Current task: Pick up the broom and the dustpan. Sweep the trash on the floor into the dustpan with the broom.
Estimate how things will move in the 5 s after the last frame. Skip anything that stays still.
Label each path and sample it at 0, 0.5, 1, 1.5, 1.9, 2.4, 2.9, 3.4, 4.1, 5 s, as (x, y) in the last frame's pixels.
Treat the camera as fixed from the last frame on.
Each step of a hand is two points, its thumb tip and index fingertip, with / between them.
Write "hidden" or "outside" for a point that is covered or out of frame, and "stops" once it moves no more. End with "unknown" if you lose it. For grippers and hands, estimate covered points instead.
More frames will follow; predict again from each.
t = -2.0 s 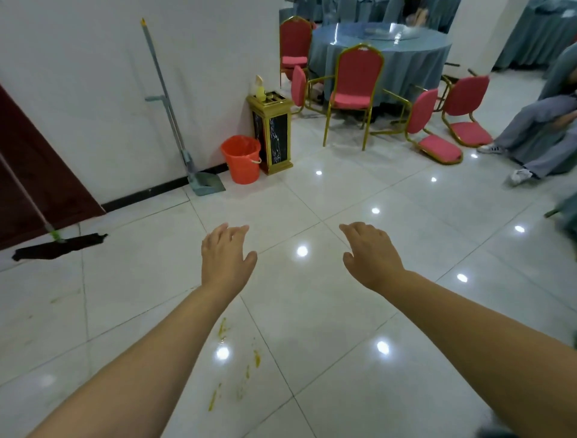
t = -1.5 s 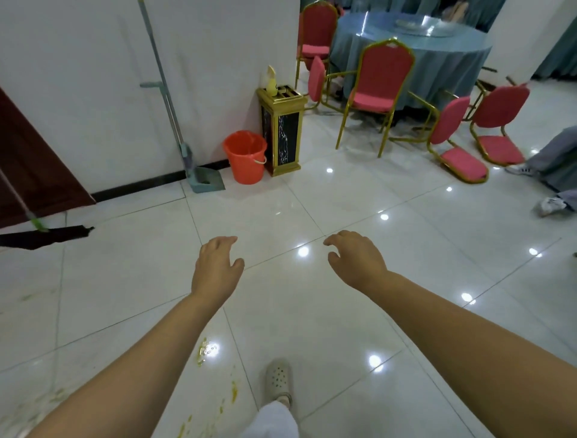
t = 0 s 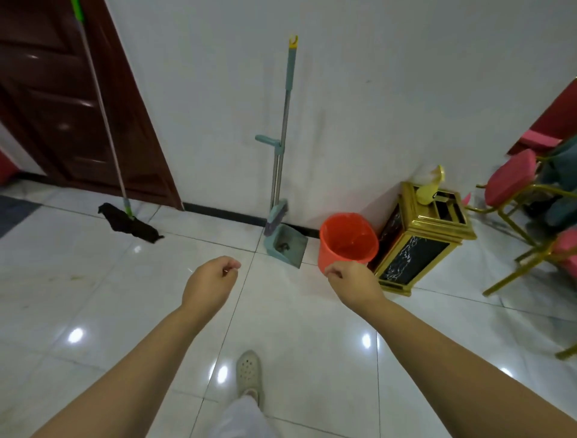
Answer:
teal broom with yellow-tipped handle: (283, 135) (283, 135) (283, 135) (278, 158) (260, 161) (210, 170) (134, 182) (59, 213) outside outside
teal long-handled dustpan: (287, 244) (287, 244) (287, 244) (287, 244) (282, 150) (233, 171) (161, 209) (105, 239) outside outside
left hand: (231, 266)/(237, 262) (236, 164)/(241, 163) (255, 129)/(257, 129) (259, 126)/(259, 127) (248, 125)/(247, 124) (212, 161)/(207, 167) (143, 183)/(145, 197) (76, 214)/(81, 228) outside outside
right hand: (331, 271)/(323, 273) (304, 169)/(296, 173) (295, 126)/(290, 124) (278, 107)/(282, 112) (256, 107)/(259, 110) (201, 114)/(198, 111) (107, 119)/(127, 144) (8, 144)/(21, 160) outside outside

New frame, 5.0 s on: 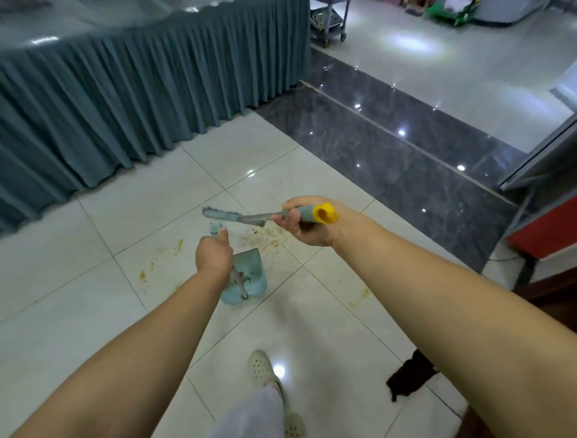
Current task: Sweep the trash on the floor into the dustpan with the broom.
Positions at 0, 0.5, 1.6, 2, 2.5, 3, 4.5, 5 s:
teal broom with yellow-tipped handle: (261, 217) (250, 218) (211, 273) (244, 239) (274, 211) (285, 207) (203, 199) (212, 177)
teal long-handled dustpan: (244, 276) (187, 247) (132, 285) (169, 266) (202, 234) (211, 225) (134, 209) (134, 188)
left hand: (219, 228)/(221, 248) (152, 208)/(158, 228) (91, 257)/(96, 277) (146, 242)/(153, 257) (184, 216)/(187, 233) (198, 206)/(202, 220) (110, 185)/(115, 202) (108, 168)/(110, 184)
right hand: (281, 210)/(276, 220) (268, 217)/(262, 218) (218, 264)/(219, 266) (256, 222)/(252, 224) (289, 194)/(286, 197) (300, 196)/(299, 198) (216, 191)/(214, 191) (228, 162)/(228, 168)

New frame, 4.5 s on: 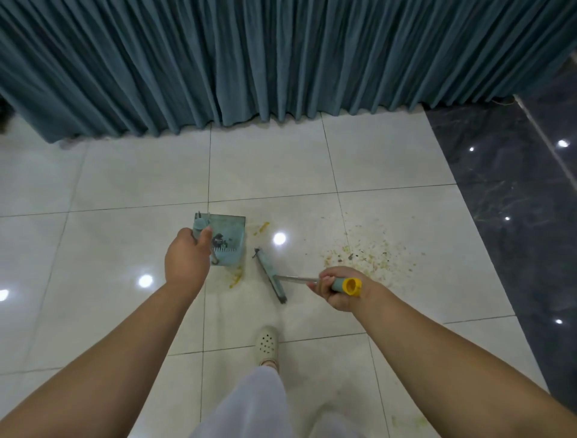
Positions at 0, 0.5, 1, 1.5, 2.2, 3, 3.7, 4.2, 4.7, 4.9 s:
teal broom with yellow-tipped handle: (299, 280) (328, 240) (341, 228) (313, 174) (389, 187) (335, 120) (367, 129) (404, 157) (367, 115) (359, 109)
teal long-handled dustpan: (223, 239) (235, 200) (246, 181) (256, 153) (318, 125) (294, 79) (317, 73) (351, 78) (343, 78) (336, 74)
left hand: (204, 224)/(199, 243) (218, 187)/(212, 203) (233, 170)/(227, 187) (246, 144)/(240, 161) (304, 107)/(294, 126) (286, 63)/(279, 79) (314, 63)/(304, 76) (342, 62)/(332, 77) (337, 57)/(327, 72) (331, 50)/(321, 65)
right hand: (320, 280)/(319, 278) (359, 237)/(354, 240) (373, 222)/(365, 226) (333, 176)/(322, 178) (417, 185)/(404, 191) (348, 125)/(344, 122) (389, 131)/(378, 138) (433, 159)/(425, 166) (378, 120)/(374, 120) (370, 112)/(365, 116)

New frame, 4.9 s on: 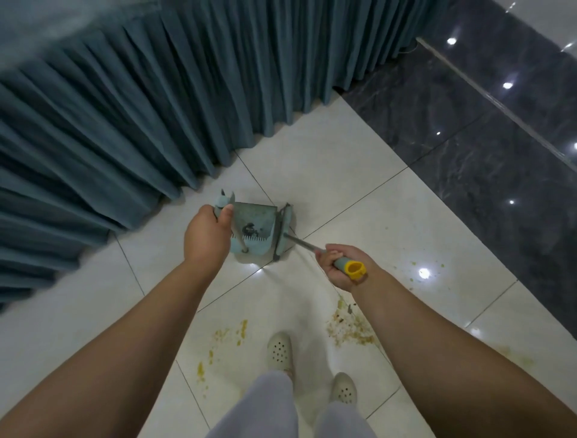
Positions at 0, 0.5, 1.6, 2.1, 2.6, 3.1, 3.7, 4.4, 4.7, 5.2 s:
teal broom with yellow-tipped handle: (307, 245) (381, 253) (415, 153) (441, 201) (430, 172) (416, 105) (449, 185) (548, 149) (563, 181) (557, 243)
teal long-handled dustpan: (252, 228) (268, 205) (369, 82) (422, 78) (436, 69) (423, 37) (440, 62) (553, 96) outside outside
left hand: (227, 202)/(221, 220) (257, 174)/(248, 189) (367, 66)/(351, 82) (423, 69)/(404, 80) (434, 51)/(415, 60) (415, 28)/(398, 36) (437, 54)/(420, 57) (550, 76)/(526, 84) outside/(566, 98) outside
right hand: (325, 248)/(318, 249) (419, 261)/(410, 259) (433, 159)/(423, 162) (466, 219)/(450, 223) (437, 189)/(436, 184) (424, 117)/(416, 112) (477, 202)/(461, 207) (563, 163)/(551, 166) (576, 199)/(565, 199) (566, 270)/(555, 261)

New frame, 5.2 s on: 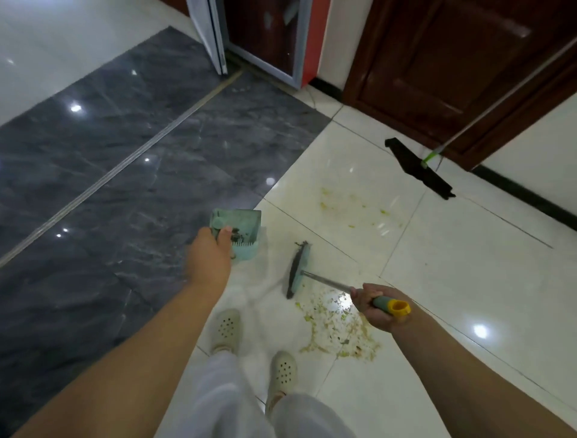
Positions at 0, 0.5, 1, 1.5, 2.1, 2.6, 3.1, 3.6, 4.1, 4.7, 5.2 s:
teal broom with yellow-tipped handle: (330, 283) (292, 227) (280, 204) (321, 243) (356, 229) (399, 261) (465, 253) (503, 208) (492, 211) (470, 243) (433, 289)
teal long-handled dustpan: (237, 232) (242, 178) (215, 144) (266, 157) (314, 164) (360, 172) (421, 180) (467, 137) (480, 130) (474, 152) (461, 185)
left hand: (222, 224)/(218, 242) (223, 168)/(220, 184) (223, 147)/(214, 160) (261, 154)/(251, 165) (308, 157)/(294, 171) (363, 169)/(347, 179) (420, 170)/(399, 178) (466, 130)/(447, 139) (475, 126)/(458, 134) (475, 147)/(454, 155) (469, 174)/(446, 179)
right hand: (364, 285)/(353, 289) (322, 237)/(311, 237) (302, 212)/(299, 214) (352, 260)/(337, 253) (385, 243)/(373, 241) (430, 283)/(415, 282) (488, 281)/(487, 274) (496, 216)/(490, 220) (483, 220)/(480, 225) (470, 272)/(465, 273) (439, 329)/(430, 330)

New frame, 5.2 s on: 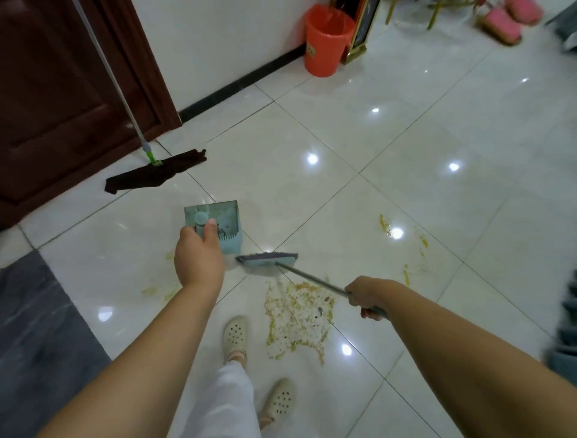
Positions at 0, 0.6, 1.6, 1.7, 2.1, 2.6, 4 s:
teal broom with yellow-tipped handle: (316, 281) (331, 265) (303, 172) (304, 178) (319, 232) (360, 334) (307, 431)
teal long-handled dustpan: (215, 226) (238, 217) (225, 141) (229, 144) (246, 180) (269, 253) (236, 306)
pile of yellowish food scraps: (299, 318) (299, 318) (299, 318) (299, 318) (299, 318) (320, 344) (270, 371)
left hand: (206, 218)/(201, 234) (217, 197)/(214, 218) (217, 131)/(213, 150) (219, 135)/(215, 154) (233, 170)/(227, 189) (258, 242)/(249, 259) (219, 283)/(212, 298)
right hand: (358, 302)/(355, 305) (373, 286)/(366, 284) (315, 187)/(318, 193) (320, 197)/(323, 203) (348, 256)/(345, 262) (409, 362)/(405, 363) outside

